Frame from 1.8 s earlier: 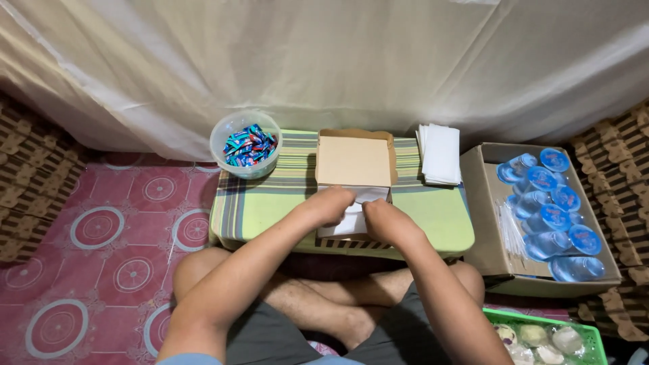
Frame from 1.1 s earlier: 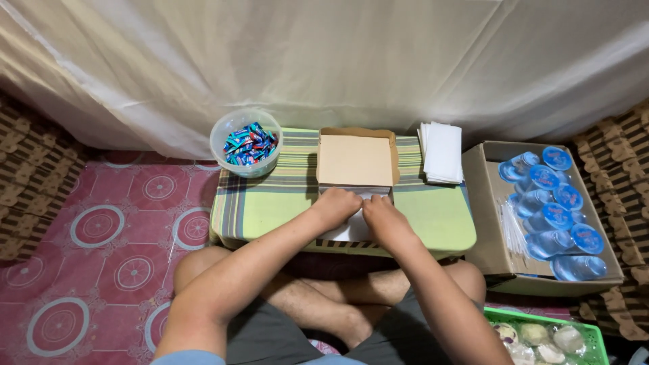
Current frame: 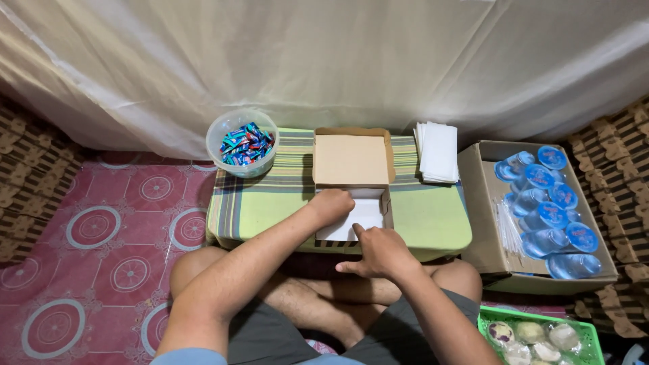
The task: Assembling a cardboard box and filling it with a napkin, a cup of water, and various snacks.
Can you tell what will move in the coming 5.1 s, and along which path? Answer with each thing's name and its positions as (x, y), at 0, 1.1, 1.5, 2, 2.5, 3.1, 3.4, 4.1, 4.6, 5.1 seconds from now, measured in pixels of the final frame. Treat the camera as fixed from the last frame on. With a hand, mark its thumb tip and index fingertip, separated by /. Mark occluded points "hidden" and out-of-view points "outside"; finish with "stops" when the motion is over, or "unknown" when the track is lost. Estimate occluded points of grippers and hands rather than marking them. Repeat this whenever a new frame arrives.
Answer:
white paper napkin: (357, 216) (354, 216) (346, 216) (346, 215) (342, 218) stops
left hand: (342, 207)/(340, 209) (337, 186)/(356, 163) (341, 168)/(353, 155) (339, 180)/(356, 158) (346, 169)/(356, 154) (334, 178)/(352, 156) (332, 206)/(311, 175) (333, 254)/(315, 203) (327, 252)/(309, 216) (331, 252)/(310, 222)
right hand: (335, 269)/(361, 231) (340, 270)/(357, 235) (317, 236)/(337, 210) (317, 234)/(337, 209) (327, 231)/(347, 207) (373, 194)/(370, 174) (370, 217)/(374, 204) (351, 263)/(355, 235) (539, 217)/(567, 210) (540, 231)/(555, 233)

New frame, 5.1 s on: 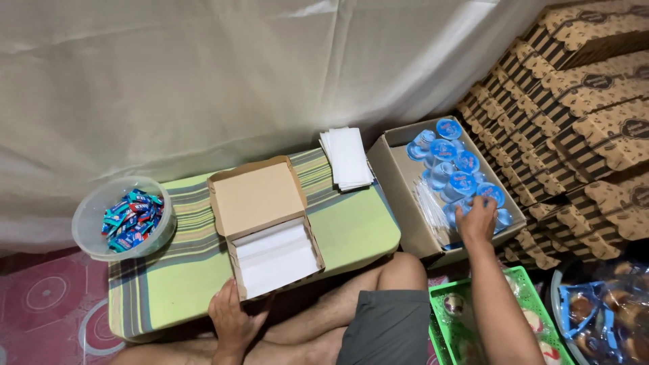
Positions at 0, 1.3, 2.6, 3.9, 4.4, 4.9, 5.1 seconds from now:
sealed water cup with blue lid: (462, 211) (367, 258) (252, 265) (246, 278) stops
left hand: (271, 300)/(234, 281) (265, 305)/(217, 259) (264, 308)/(230, 260) (266, 308)/(227, 263) (269, 310)/(226, 262) (269, 303)/(232, 267) (268, 303)/(232, 269)
right hand: (457, 208)/(469, 206) (346, 284)/(358, 244) (249, 270)/(266, 251) (255, 268)/(255, 258) (252, 276)/(250, 251) (444, 211)/(446, 206) (449, 229)/(451, 225)

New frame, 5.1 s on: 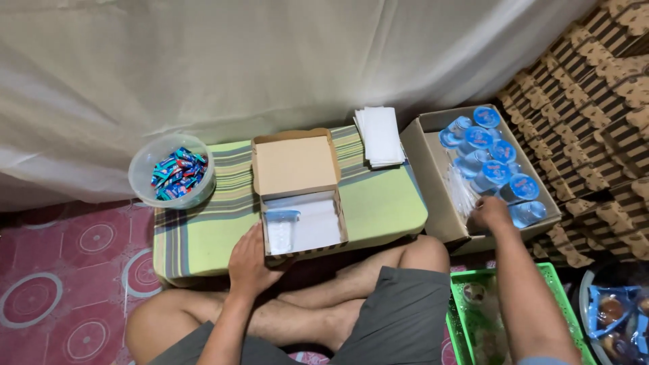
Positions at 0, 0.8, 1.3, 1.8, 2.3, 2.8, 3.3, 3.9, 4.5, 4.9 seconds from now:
wrapped drinking straw: hidden (479, 195) (319, 197) (289, 205) hidden hidden hidden hidden hidden hidden
left hand: (295, 257)/(266, 221) (285, 258)/(265, 220) (295, 258)/(265, 219) (295, 262)/(262, 219) (278, 266)/(260, 218) (262, 205)/(250, 183) (279, 187)/(297, 162) (277, 180)/(286, 180) (279, 191)/(286, 176) (283, 189)/(290, 168)
right hand: (475, 212)/(477, 208) (487, 202)/(486, 195) (358, 198)/(351, 197) (313, 199)/(313, 203) (289, 181)/(282, 179) (291, 185)/(282, 175) (319, 195)/(307, 169) (313, 182)/(310, 175) (317, 209)/(308, 197) (325, 208)/(307, 190)

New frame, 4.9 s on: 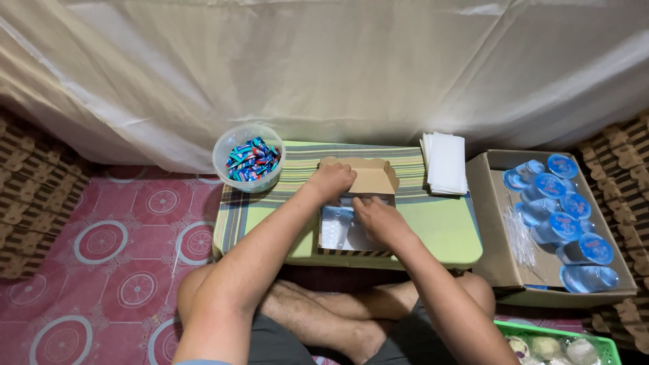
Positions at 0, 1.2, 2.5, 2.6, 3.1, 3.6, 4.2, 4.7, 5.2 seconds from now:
brown cardboard snack box: (357, 201) (356, 199) (354, 198) (354, 199) (355, 198) (355, 199) (371, 192) stops
left hand: (335, 196)/(346, 178) (339, 211)/(334, 208) (329, 210)/(331, 212) (329, 211)/(330, 213) (325, 213)/(329, 216) (342, 220)/(339, 201) (330, 261)/(321, 223) unknown
right hand: (375, 223)/(361, 202) (347, 241)/(359, 243) (366, 211)/(358, 206) (366, 210)/(359, 205) (384, 210)/(383, 206) (366, 207)/(360, 207) (423, 261)/(420, 243) outside outside

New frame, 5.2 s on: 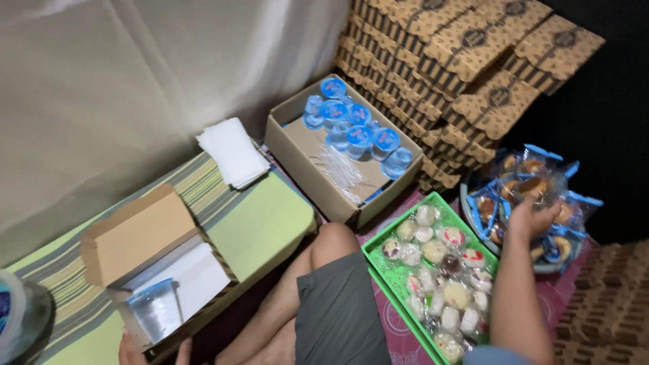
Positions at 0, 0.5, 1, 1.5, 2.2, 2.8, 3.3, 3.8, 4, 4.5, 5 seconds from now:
golden bun in clear wrapper: (531, 191) (293, 290) outside (219, 358) outside outside (219, 343) (189, 287) (186, 285) (196, 291) (189, 294)
left hand: (189, 343)/(131, 328) (253, 348)/(244, 312) outside/(182, 360) outside outside outside (175, 345)/(177, 348) (152, 281)/(146, 292) (149, 276)/(146, 287) (159, 292)/(148, 286) (148, 296)/(144, 293)
right hand: (537, 194)/(561, 194) (314, 303)/(312, 266) (251, 357)/(236, 346) (248, 355)/(248, 349) (249, 343)/(246, 338) (234, 340)/(244, 345) (239, 306)/(245, 311) (195, 255)/(212, 266) (196, 254)/(211, 265) (202, 258)/(221, 264) (188, 263)/(211, 266)

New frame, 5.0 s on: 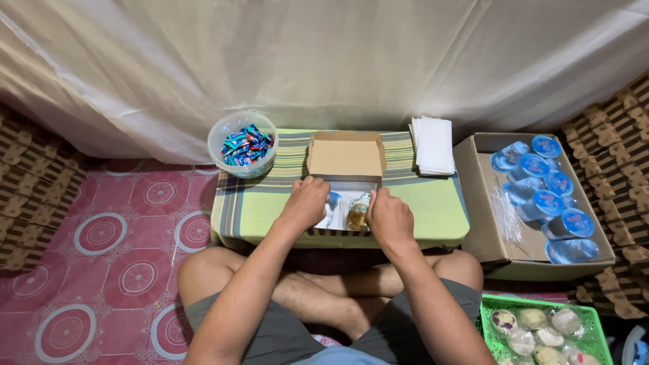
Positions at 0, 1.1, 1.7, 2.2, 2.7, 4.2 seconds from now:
golden bun in clear wrapper: (358, 214) (349, 217) (359, 216) (355, 216) (371, 227) (367, 207)
left hand: (326, 198)/(324, 194) (325, 203)/(325, 196) (341, 220)/(344, 207) (348, 216)/(346, 206) (373, 220)/(370, 210) (296, 233)/(284, 215)
right hand: (373, 193)/(382, 207) (359, 235)/(354, 202) (375, 232)/(370, 200) (378, 234)/(369, 197) (384, 208)/(387, 207) (549, 296)/(563, 291)

